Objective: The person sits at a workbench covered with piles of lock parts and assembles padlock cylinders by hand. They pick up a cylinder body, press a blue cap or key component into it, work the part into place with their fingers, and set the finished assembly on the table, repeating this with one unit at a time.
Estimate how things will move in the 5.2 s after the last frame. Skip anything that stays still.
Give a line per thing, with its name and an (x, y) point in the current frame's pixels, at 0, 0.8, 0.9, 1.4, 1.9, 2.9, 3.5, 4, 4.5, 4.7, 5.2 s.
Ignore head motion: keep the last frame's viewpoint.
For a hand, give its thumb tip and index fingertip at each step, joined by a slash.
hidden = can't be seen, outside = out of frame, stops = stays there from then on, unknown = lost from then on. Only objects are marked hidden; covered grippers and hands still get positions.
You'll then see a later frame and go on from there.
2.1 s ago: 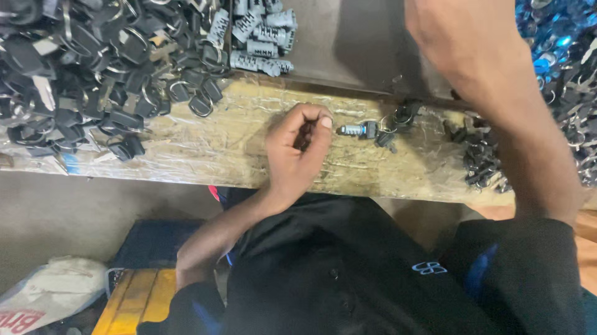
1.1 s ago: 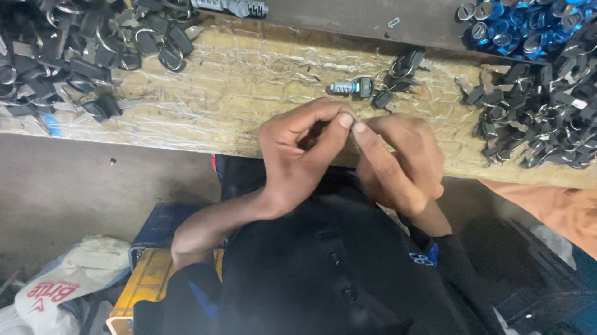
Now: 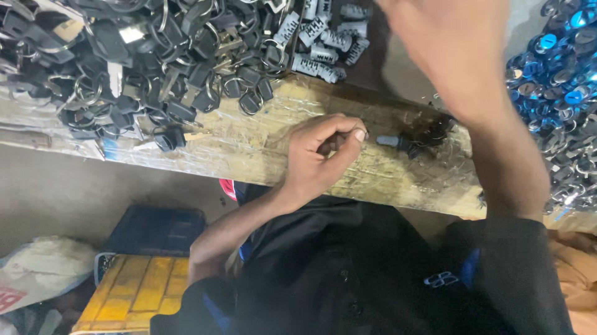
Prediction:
grey lock cylinder: hidden (408, 170) (408, 172) (404, 173) (402, 170) (411, 186) (380, 139) (387, 143) (381, 139) (396, 150) (388, 214)
blue lock cap: hidden hidden hidden hidden hidden hidden hidden hidden hidden (437, 130) (414, 153)
left hand: (359, 135)/(359, 136) (396, 168)/(399, 177) (394, 166)/(394, 172) (390, 165)/(382, 167) (386, 154)/(383, 160) (402, 185)/(396, 181) (379, 137)/(380, 133) (386, 145)/(381, 142) (377, 138)/(375, 132) (390, 157)/(387, 154) (387, 205)/(386, 191)
right hand: outside/(412, 6) (398, 175)/(412, 159) (395, 175)/(412, 159) (391, 177)/(407, 164) (388, 178)/(415, 168) (395, 188)/(417, 183) (450, 124)/(465, 121) (531, 49)/(531, 45) (505, 34)/(505, 40) (444, 137)/(451, 131) (387, 219)/(401, 199)

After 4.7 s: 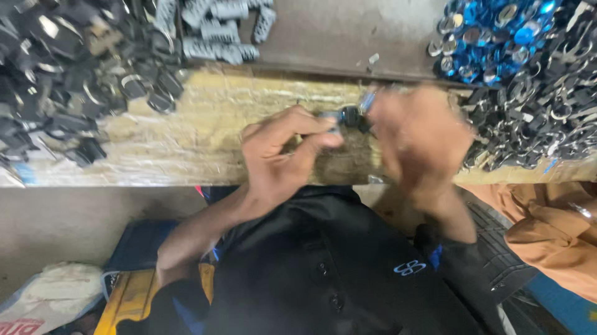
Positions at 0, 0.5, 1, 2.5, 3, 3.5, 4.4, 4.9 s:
grey lock cylinder: (332, 128) (343, 198) (329, 157) (331, 113) stops
blue lock cap: (368, 100) (349, 129) (332, 156) hidden (341, 116) stops
left hand: (331, 137)/(327, 135) (342, 188)/(340, 174) (335, 157)/(336, 144) (339, 128)/(353, 106) (334, 123)/(332, 113) (329, 113)/(330, 97) (320, 122)/(319, 116) (345, 176)/(352, 173)
right hand: (382, 107)/(384, 98) (346, 202)/(354, 179) (375, 150)/(356, 150) (465, 41)/(470, 35) unknown

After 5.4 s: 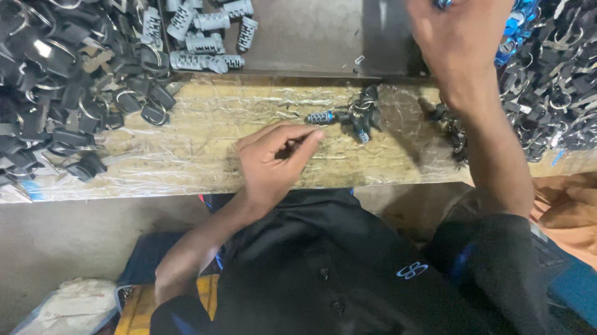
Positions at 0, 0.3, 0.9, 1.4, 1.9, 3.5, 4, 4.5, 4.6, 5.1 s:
tiny metal shutter with spring: hidden hidden (340, 145) (337, 145) (335, 138) hidden hidden (321, 136) (323, 138) (312, 131)
left hand: (318, 134)/(316, 126) (323, 130)/(320, 125) (326, 141)/(332, 140) (328, 146)/(330, 148) (323, 140)/(325, 145) (310, 112)/(307, 112) (295, 98)/(296, 102) (307, 136)/(316, 129) (308, 138)/(317, 129) (296, 130)/(302, 126)

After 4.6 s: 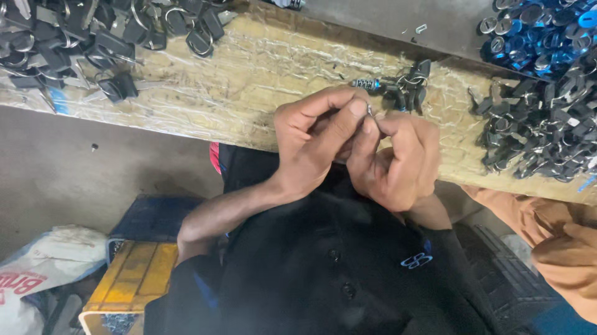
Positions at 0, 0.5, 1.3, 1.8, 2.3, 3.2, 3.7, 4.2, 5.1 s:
grey lock cylinder: hidden hidden (405, 45) (391, 145) (379, 166) (329, 97) (342, 99) (340, 95) (368, 160)
tiny metal shutter with spring: (370, 110) (361, 100) (345, 85) hidden hidden hidden hidden hidden hidden
left hand: (353, 108)/(363, 101) (343, 97)/(352, 93) (341, 88)/(350, 97) (371, 142)/(370, 153) (366, 159)/(357, 160) (331, 97)/(331, 90) (343, 100)/(342, 92) (338, 97)/(336, 88) (370, 163)/(377, 160)
right hand: (375, 110)/(386, 114) (355, 104)/(361, 89) (403, 49)/(416, 25) (395, 142)/(394, 130) (385, 165)/(382, 154) (523, 20)/(526, 15) outside unknown

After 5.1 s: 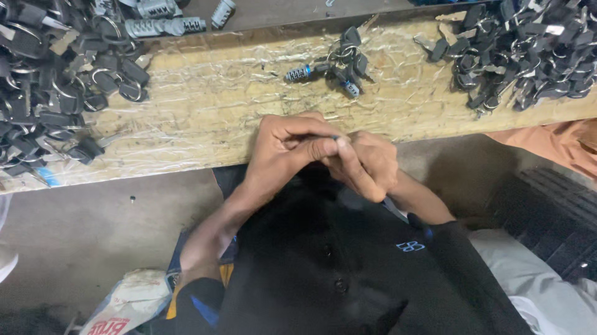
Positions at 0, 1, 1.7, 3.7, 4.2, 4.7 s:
bunch of black-headed keys on a ring: (345, 63) (376, 115) (323, 108) (336, 57) stops
grey lock cylinder: (334, 141) (292, 103) (299, 108) (321, 92) stops
blue lock cap: hidden (297, 103) (303, 106) (323, 88) stops
left hand: (336, 144)/(345, 138) (296, 106)/(301, 92) (308, 106)/(310, 92) (291, 81)/(285, 75) (295, 91)/(298, 94) (313, 101)/(314, 105)
right hand: (323, 147)/(335, 138) (415, 115)/(388, 115) (327, 95)/(333, 103) outside (328, 91)/(329, 86) (336, 99)/(332, 98)

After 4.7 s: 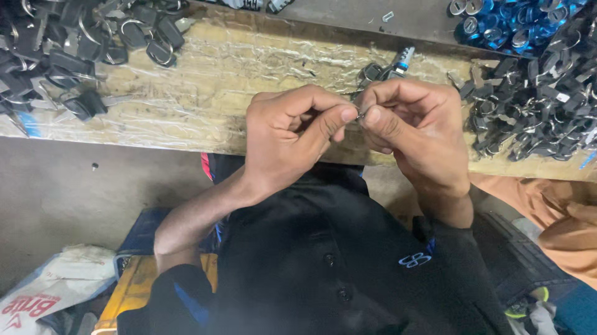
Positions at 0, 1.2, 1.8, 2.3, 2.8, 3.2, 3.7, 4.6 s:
grey lock cylinder: outside outside outside outside outside (317, 25) (366, 115) (357, 123)
tiny metal shutter with spring: (361, 114) hidden (350, 108) (343, 103) (325, 86) (307, 67) hidden hidden
left hand: (350, 112)/(348, 117) (311, 71)/(312, 74) (339, 104)/(348, 104) (334, 102)/(341, 96) (314, 82)/(320, 82) (298, 72)/(306, 76) (342, 109)/(351, 123) (345, 116)/(340, 119)
right hand: (372, 116)/(366, 114) outside (356, 107)/(365, 109) (350, 106)/(367, 95) (334, 22)/(335, 4) outside (364, 124)/(378, 100) (348, 132)/(366, 117)

